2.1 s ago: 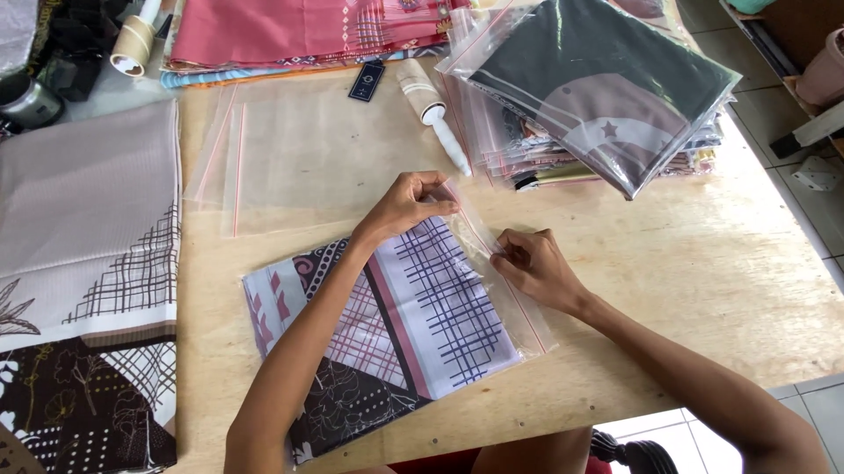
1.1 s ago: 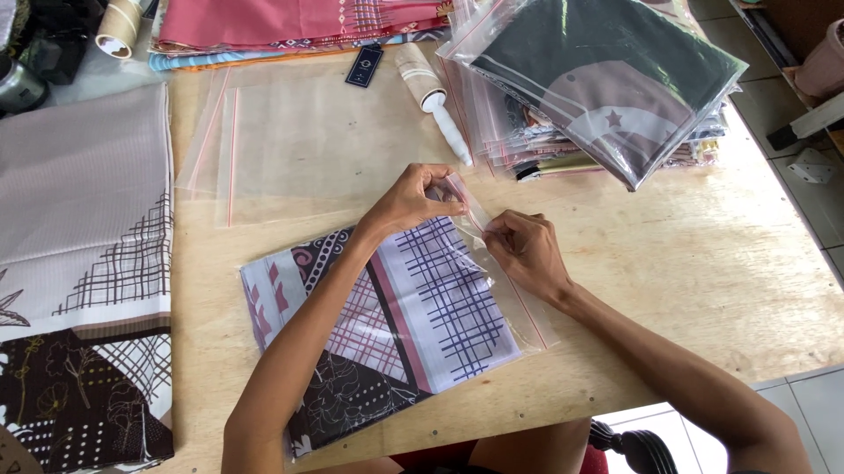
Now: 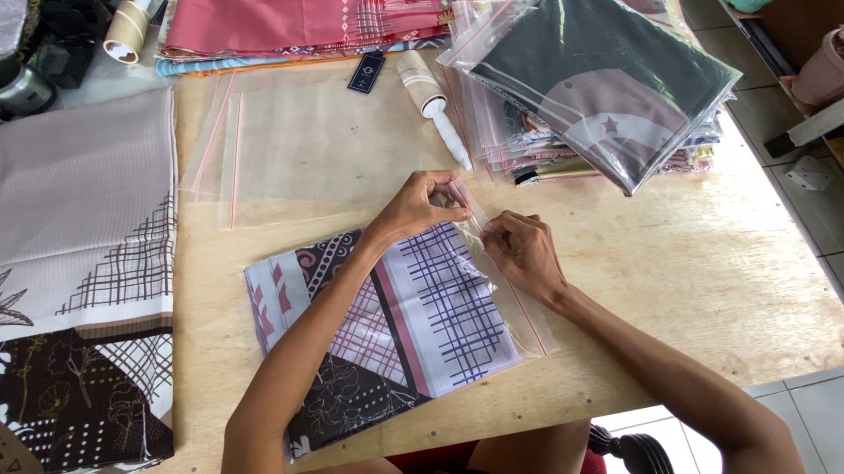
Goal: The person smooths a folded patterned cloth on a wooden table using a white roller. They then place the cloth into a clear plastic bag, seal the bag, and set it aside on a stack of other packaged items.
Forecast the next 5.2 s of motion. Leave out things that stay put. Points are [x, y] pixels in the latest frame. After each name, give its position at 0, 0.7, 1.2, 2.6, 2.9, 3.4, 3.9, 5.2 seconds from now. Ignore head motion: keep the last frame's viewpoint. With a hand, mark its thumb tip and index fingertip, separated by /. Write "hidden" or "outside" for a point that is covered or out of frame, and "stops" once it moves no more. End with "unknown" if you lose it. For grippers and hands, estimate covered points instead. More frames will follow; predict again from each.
left hand: [470, 217]/[466, 203] [472, 229]/[467, 206] [476, 229]/[471, 205] [479, 230]/[474, 212] [484, 231]/[478, 214] [487, 231]/[482, 213] [485, 228]/[481, 213] [459, 196]/[467, 179]
right hand: [487, 239]/[485, 239] [482, 236]/[485, 232] [481, 239]/[483, 234] [483, 238]/[483, 235] [484, 238]/[483, 235] [483, 237]/[483, 232] [484, 236]/[483, 233] [479, 249]/[508, 263]

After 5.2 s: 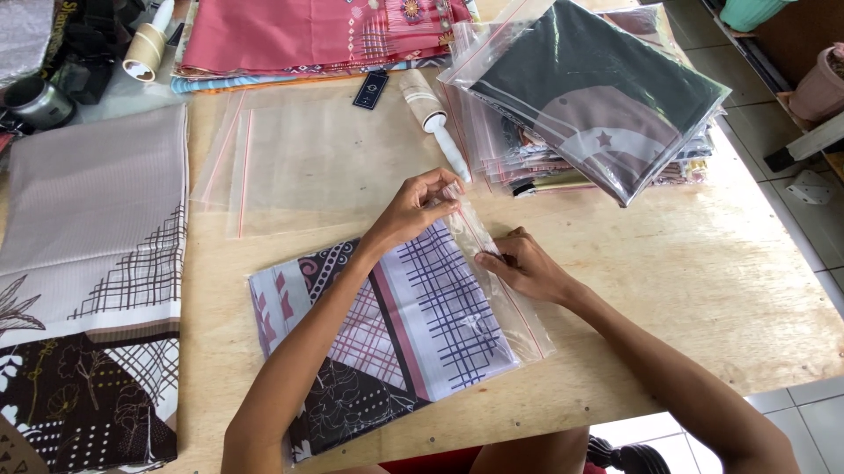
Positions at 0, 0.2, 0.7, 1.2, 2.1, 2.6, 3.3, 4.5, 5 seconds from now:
clear zip bag with folded lilac and black patterned cloth: [386, 323] [386, 322] [387, 322] [386, 321] [383, 317] [382, 317] [379, 313] [373, 310] [366, 305]
left hand: [459, 207]/[466, 191] [460, 208]/[466, 191] [458, 206]/[462, 189] [458, 207]/[462, 188] [449, 197]/[452, 177] [448, 195]/[450, 174] [444, 191]/[444, 171] [427, 184]/[428, 162] [418, 177]/[417, 154]
right hand: [478, 259]/[506, 273] [475, 260]/[504, 276] [475, 269]/[510, 281] [478, 269]/[513, 283] [483, 279]/[520, 290] [485, 283]/[522, 292] [486, 293]/[526, 299] [484, 299]/[530, 304] [484, 294]/[532, 303]

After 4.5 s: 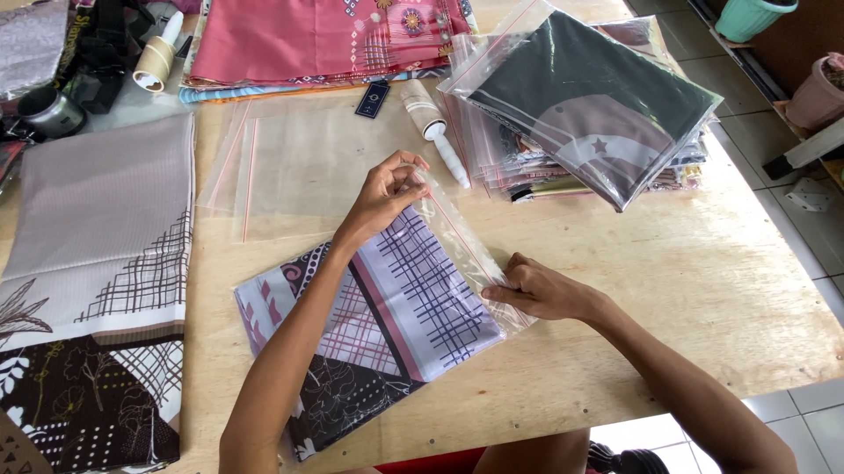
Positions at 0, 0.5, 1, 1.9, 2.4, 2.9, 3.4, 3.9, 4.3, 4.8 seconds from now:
clear zip bag with folded lilac and black patterned cloth: [374, 312] [368, 307] [365, 305] [360, 300] [359, 298] [361, 299] [380, 315] [383, 320] [388, 327] [392, 331]
left hand: [428, 188]/[428, 167] [419, 182]/[418, 160] [414, 179]/[412, 157] [402, 173]/[398, 151] [399, 172]/[394, 151] [400, 172]/[396, 150] [441, 195]/[439, 172] [447, 199]/[448, 177] [456, 207]/[458, 185] [461, 210]/[463, 191]
right hand: [484, 301]/[529, 306] [484, 297]/[531, 306] [486, 294]/[532, 302] [488, 288]/[533, 299] [485, 289]/[530, 302] [488, 285]/[524, 302] [487, 275]/[514, 289] [490, 278]/[517, 290] [492, 276]/[513, 289] [492, 272]/[510, 285]

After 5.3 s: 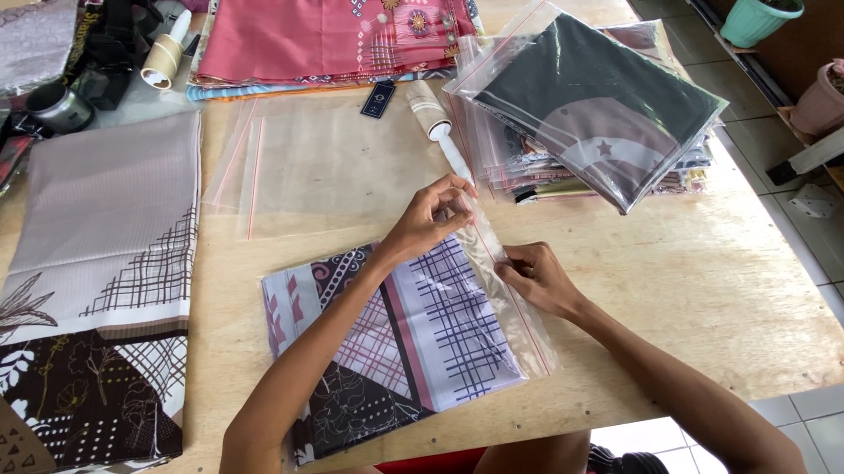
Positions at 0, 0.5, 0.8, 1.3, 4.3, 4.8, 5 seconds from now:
left hand: [473, 216]/[476, 195] [478, 222]/[482, 200] [484, 230]/[486, 203] [490, 239]/[492, 210] unknown

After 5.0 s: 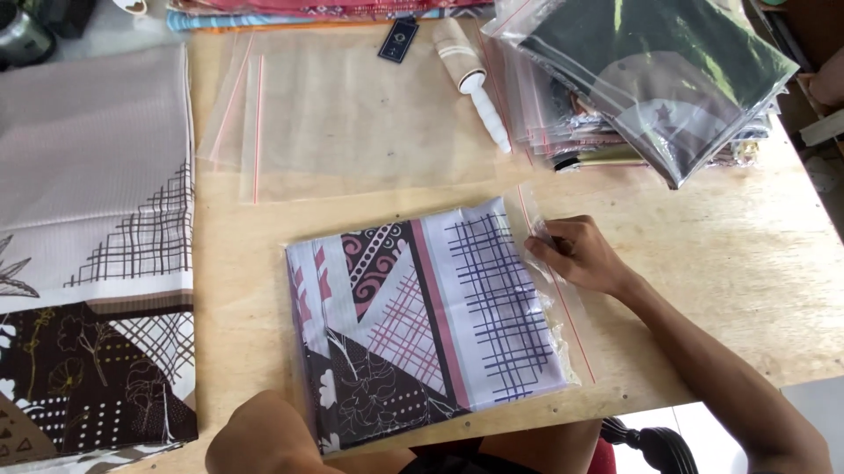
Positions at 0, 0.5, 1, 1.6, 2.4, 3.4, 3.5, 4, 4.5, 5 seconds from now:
clear zip bag with folded lilac and black patterned cloth: [423, 321] [425, 325] [426, 321] [430, 319] [423, 311] [468, 331] [467, 334] [464, 335] [458, 335] [456, 334]
right hand: [530, 243]/[558, 259] [529, 241]/[554, 256] [537, 239]/[557, 257] [532, 262]/[573, 272] [532, 264]/[581, 278] [548, 214]/[542, 211] [543, 217]/[541, 205] [516, 226]/[516, 225] [540, 214]/[542, 231] [545, 210]/[533, 205]

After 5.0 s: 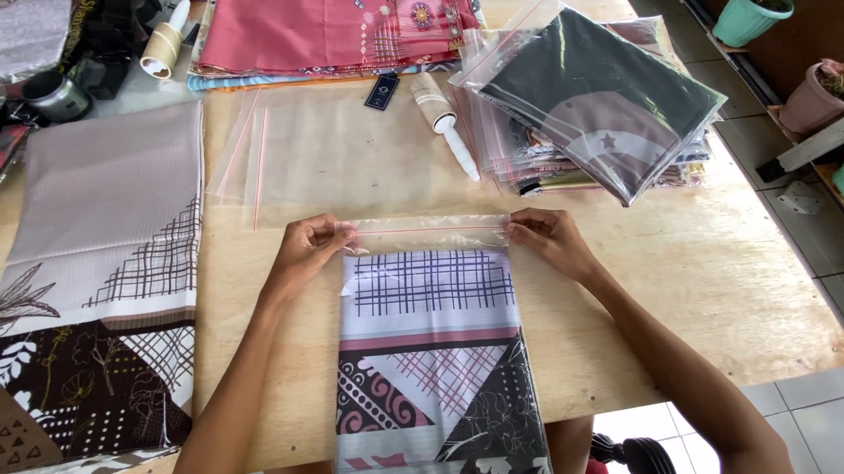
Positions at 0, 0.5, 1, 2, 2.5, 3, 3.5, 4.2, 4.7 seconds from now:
clear zip bag with folded lilac and black patterned cloth: [434, 344] [434, 343] [433, 341] [426, 328] stops
left hand: [357, 232]/[357, 234] [357, 247]/[353, 237] [435, 283]/[429, 242] [416, 258]/[397, 216] [422, 277]/[407, 233] [420, 278]/[401, 231] [433, 300]/[419, 247] [441, 403]/[433, 337] [370, 358]/[337, 317]
right hand: [510, 229]/[501, 225] [503, 239]/[505, 229] [454, 298]/[442, 255] [427, 269]/[418, 225] [417, 298]/[413, 248] [442, 281]/[448, 230] [432, 319]/[428, 258] [461, 417]/[442, 348] [504, 333]/[512, 309]

